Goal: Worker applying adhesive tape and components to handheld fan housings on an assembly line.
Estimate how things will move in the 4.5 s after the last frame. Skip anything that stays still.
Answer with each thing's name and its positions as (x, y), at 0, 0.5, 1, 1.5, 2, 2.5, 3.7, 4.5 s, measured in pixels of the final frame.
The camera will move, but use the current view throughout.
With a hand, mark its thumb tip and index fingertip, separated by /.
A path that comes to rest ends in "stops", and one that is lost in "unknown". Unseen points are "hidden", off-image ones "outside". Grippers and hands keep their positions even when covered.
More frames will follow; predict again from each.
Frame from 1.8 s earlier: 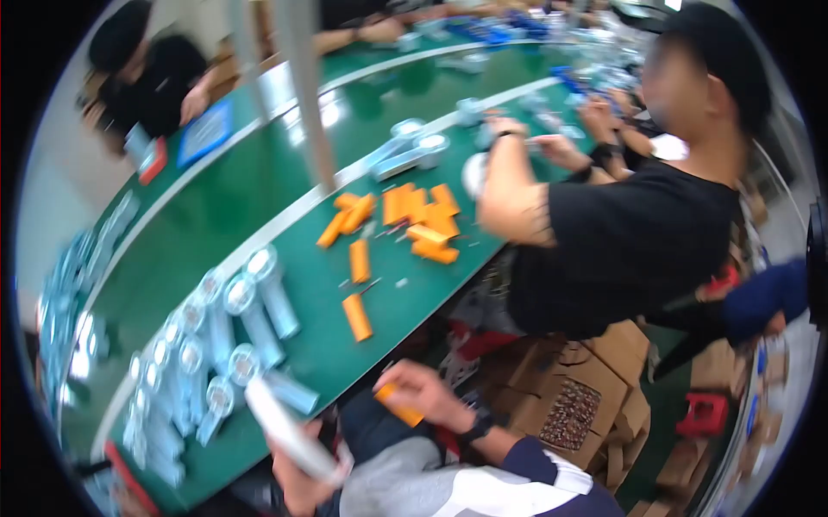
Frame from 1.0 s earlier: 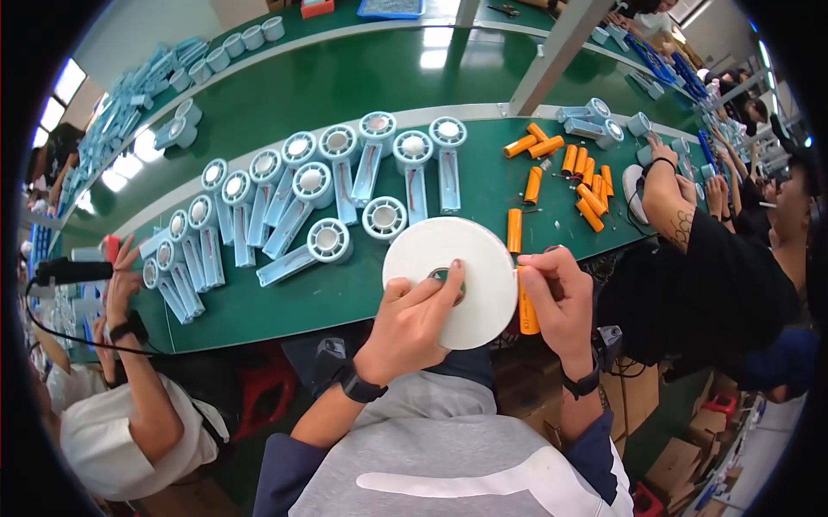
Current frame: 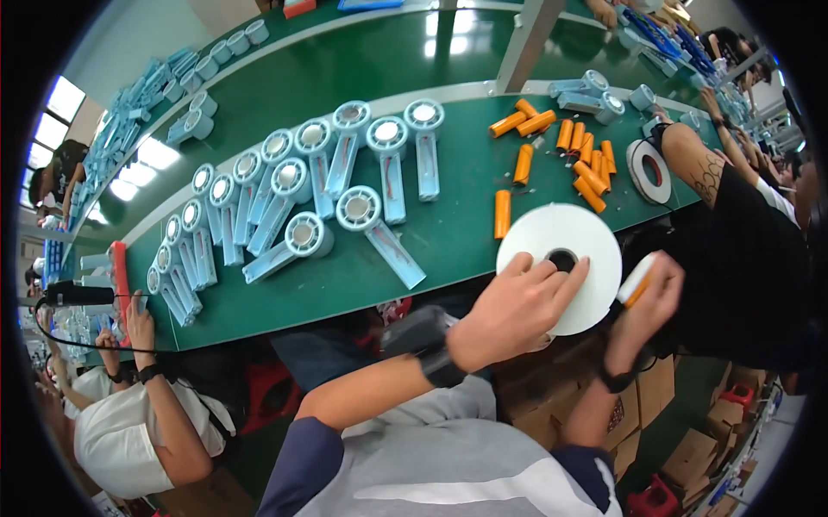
white tape roll: (559, 268) (556, 216) (550, 212) stops
orange cylindrical battery: (638, 283) (617, 313) (539, 295) (471, 236) (458, 230) hidden (404, 234) hidden
light blue fan housing: (376, 233) (376, 233) (376, 233) (417, 251) (373, 237) (379, 237) (375, 237) (212, 138)
left hand: (537, 317)/(578, 258) (530, 261)/(555, 222) (390, 238)/(396, 221) (395, 246)/(395, 240) (393, 214)/(389, 215) (404, 212)/(396, 210) (373, 247)/(381, 224) (206, 146)/(186, 138)
right hand: (665, 263)/(659, 257) (634, 304)/(630, 293) (557, 279)/(553, 261) (492, 233)/(498, 216) (474, 231)/(486, 209) (443, 230)/(415, 224) (435, 226)/(415, 209) (511, 158)/(504, 153)

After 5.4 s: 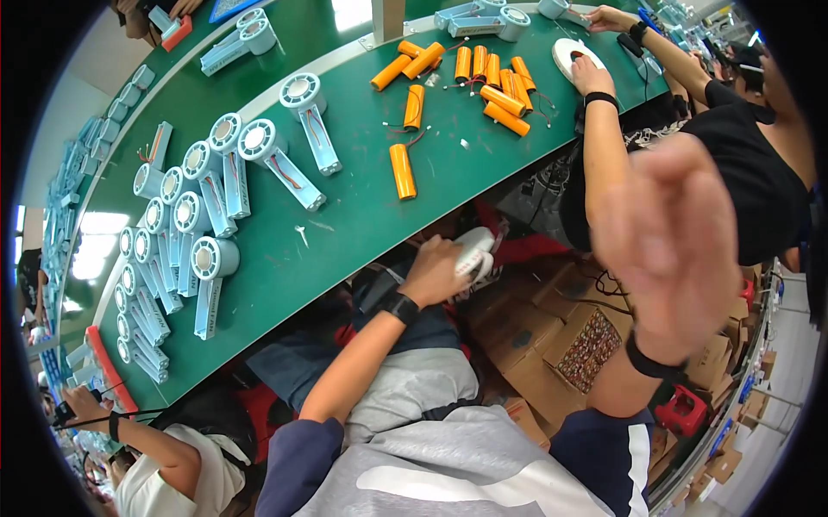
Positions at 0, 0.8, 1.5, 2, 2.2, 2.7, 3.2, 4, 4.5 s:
white tape roll: (474, 252) (306, 259) (286, 257) (269, 274) (249, 269) (228, 312) (274, 301) (284, 296) (425, 195)
orange cylindrical battery: (402, 171) (402, 181) (366, 318) (332, 355) (355, 370) (430, 259) (333, 298) (337, 253) (601, 238)
left hand: (462, 284)/(465, 257) (349, 316)/(279, 254) (350, 304)/(265, 250) (334, 322)/(247, 262) (307, 312)/(236, 261) (305, 356)/(232, 298) (325, 348)/(274, 293) (340, 328)/(296, 290) (434, 264)/(448, 207)
right hand: (707, 174)/(645, 166) (399, 180)/(402, 157) (361, 302)/(344, 287) (320, 347)/(303, 333) (343, 368)/(324, 354) (448, 246)/(423, 224) (345, 275)/(330, 252) (357, 207)/(362, 191) (627, 225)/(622, 212)

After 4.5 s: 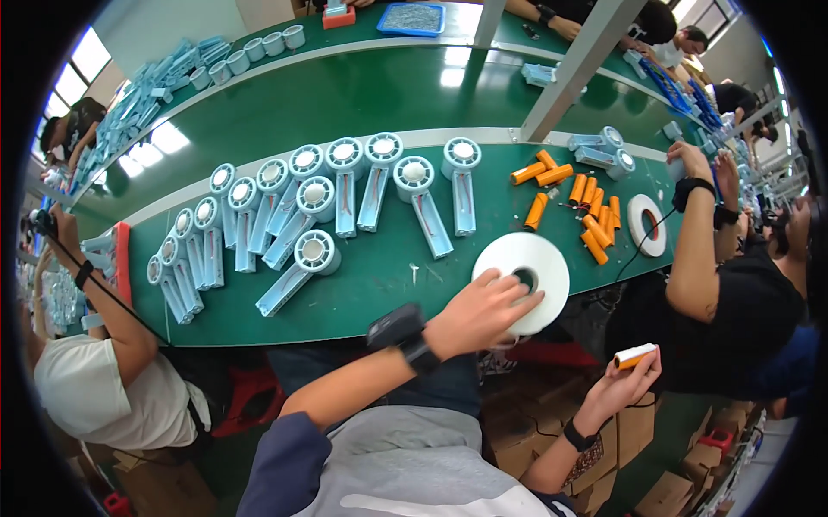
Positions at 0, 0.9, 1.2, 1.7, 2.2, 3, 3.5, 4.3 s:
white tape roll: (521, 282) (520, 265) stops
orange cylindrical battery: (635, 357) (561, 332) (525, 323) (466, 308) hidden hidden (404, 144) (452, 70)
light blue fan housing: (422, 200) (421, 274) (420, 301) (404, 305) (413, 305) (426, 306) (366, 159) (431, 85)
orange cylindrical battery: (536, 211) (536, 211) (536, 211) (536, 211) (536, 211) (536, 211) (536, 211) (578, 230)
left hand: (507, 338)/(540, 298) (393, 282)/(386, 274) (407, 317)/(397, 304) (409, 294)/(397, 295) (414, 289)/(401, 291) (421, 291)/(414, 280) (355, 183)/(363, 147) (470, 295)/(502, 266)
right hand: (657, 352)/(655, 342) (567, 327)/(563, 312) (543, 318)/(543, 291) (471, 316)/(466, 296) (461, 307)/(431, 297) (457, 301)/(443, 298) (561, 335)/(558, 323) (573, 225)/(575, 210)

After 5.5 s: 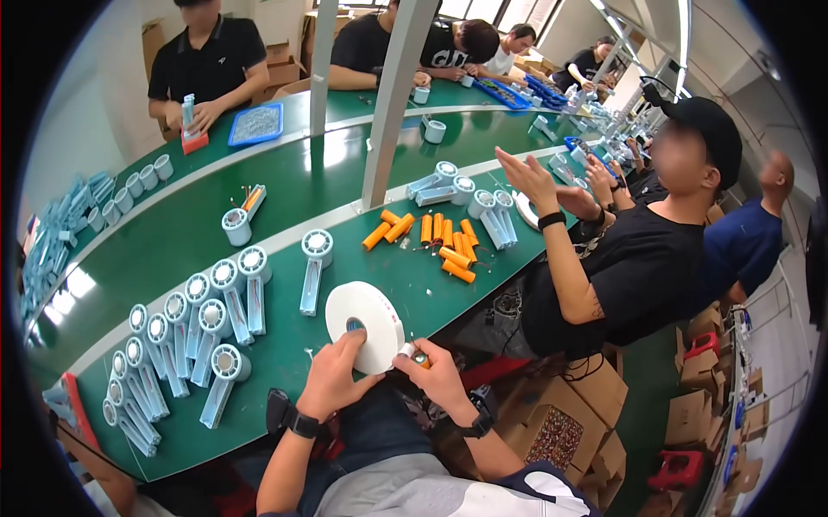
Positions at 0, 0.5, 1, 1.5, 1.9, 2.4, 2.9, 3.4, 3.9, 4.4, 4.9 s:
white tape roll: (364, 327) (304, 304) (315, 346) (326, 353) (320, 356) (328, 353) (323, 358) (324, 356) (332, 346) (317, 343) (339, 349)
orange cylindrical battery: (418, 358) (437, 388) (397, 329) (400, 329) (398, 335) (408, 327) (403, 315) (397, 309) (395, 301) (401, 304) (422, 318)
left hand: (380, 376)/(363, 337) (340, 346)/(317, 313) (336, 379)/(320, 346) (355, 396)/(333, 359) (351, 396)/(328, 358) (356, 398)/(334, 360) (354, 401)/(331, 361) (353, 398)/(332, 359) (362, 389)/(336, 358) (352, 385)/(319, 354) (368, 400)/(335, 360)
right hand: (394, 360)/(401, 356) (416, 392)/(417, 380) (402, 327)/(402, 306) (395, 334)/(405, 311) (400, 336)/(406, 315) (412, 321)/(427, 308) (407, 320)/(418, 294) (393, 311)/(399, 292) (392, 317)/(390, 291) (401, 298)/(392, 275) (431, 307)/(422, 289)

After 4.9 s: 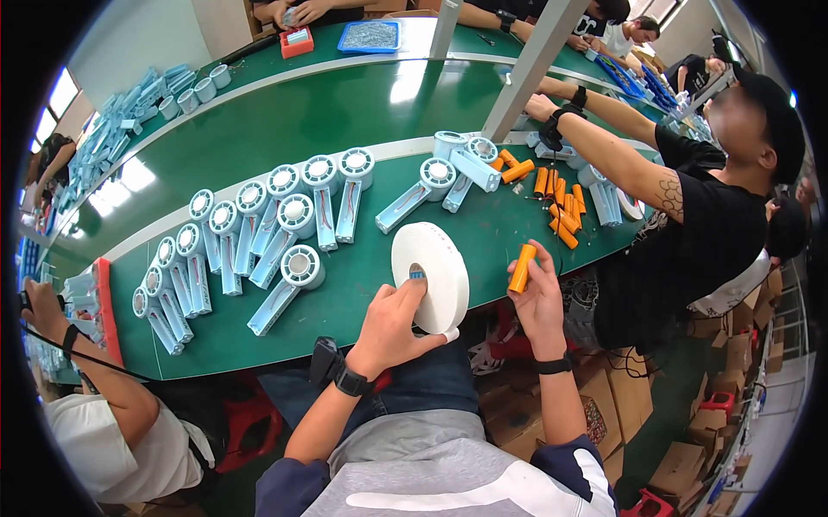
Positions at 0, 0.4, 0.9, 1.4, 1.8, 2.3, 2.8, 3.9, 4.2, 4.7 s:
white tape roll: (430, 278) (428, 273) (417, 275) (419, 272) (414, 268) (424, 273) (412, 283) (474, 290) (481, 272) (493, 367)
orange cylindrical battery: (521, 269) (531, 264) (537, 269) (523, 275) (523, 275) (498, 296) (490, 280) (600, 274) (596, 262) (616, 219)
left hand: (444, 339)/(425, 288) (445, 330)/(427, 285) (433, 333)/(414, 287) (435, 329)/(418, 285) (429, 327)/(413, 283) (424, 331)/(424, 284) (434, 335)/(422, 295) (490, 343)/(476, 308) (498, 332)/(496, 286) (462, 390)/(483, 364)
right hand: (535, 260)/(528, 240) (549, 264)/(543, 243) (550, 270)/(544, 248) (540, 271)/(527, 255) (536, 272)/(528, 256) (497, 293)/(492, 257) (491, 276)/(500, 252) (578, 270)/(595, 260) (605, 259)/(619, 247) (630, 228)/(635, 224)

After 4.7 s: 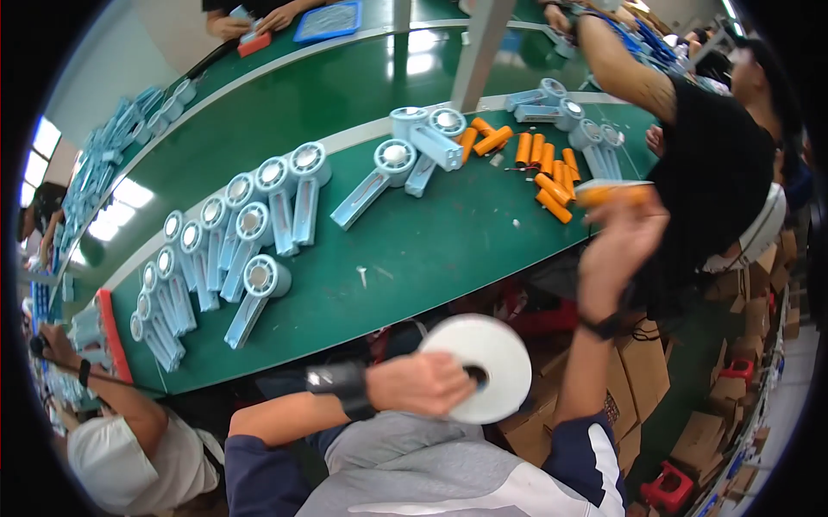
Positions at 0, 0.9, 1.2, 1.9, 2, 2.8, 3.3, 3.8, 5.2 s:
white tape roll: (475, 368) (489, 256) stops
orange cylindrical battery: (613, 195) (555, 271) (550, 272) (525, 302) (510, 303) (436, 261) (452, 251) (443, 250) (413, 268)
light blue fan housing: (378, 178) (384, 184) (394, 183) (372, 290) (371, 290) (377, 285) (380, 280) (378, 283) (393, 274)
left hand: (446, 391)/(463, 366) (384, 265)/(388, 235) (389, 219)/(411, 203) (371, 309)/(387, 297) (373, 310)/(384, 297) (373, 299)/(369, 292) (375, 297)/(374, 285) (380, 282)/(374, 282) (397, 271)/(388, 267)
right hand: (630, 207)/(637, 200) (569, 268)/(577, 246) (572, 267)/(565, 241) (547, 290)/(533, 256) (534, 290)/(517, 254) (452, 266)/(452, 238) (463, 249)/(467, 224) (454, 252)/(458, 222) (420, 257)/(418, 248)

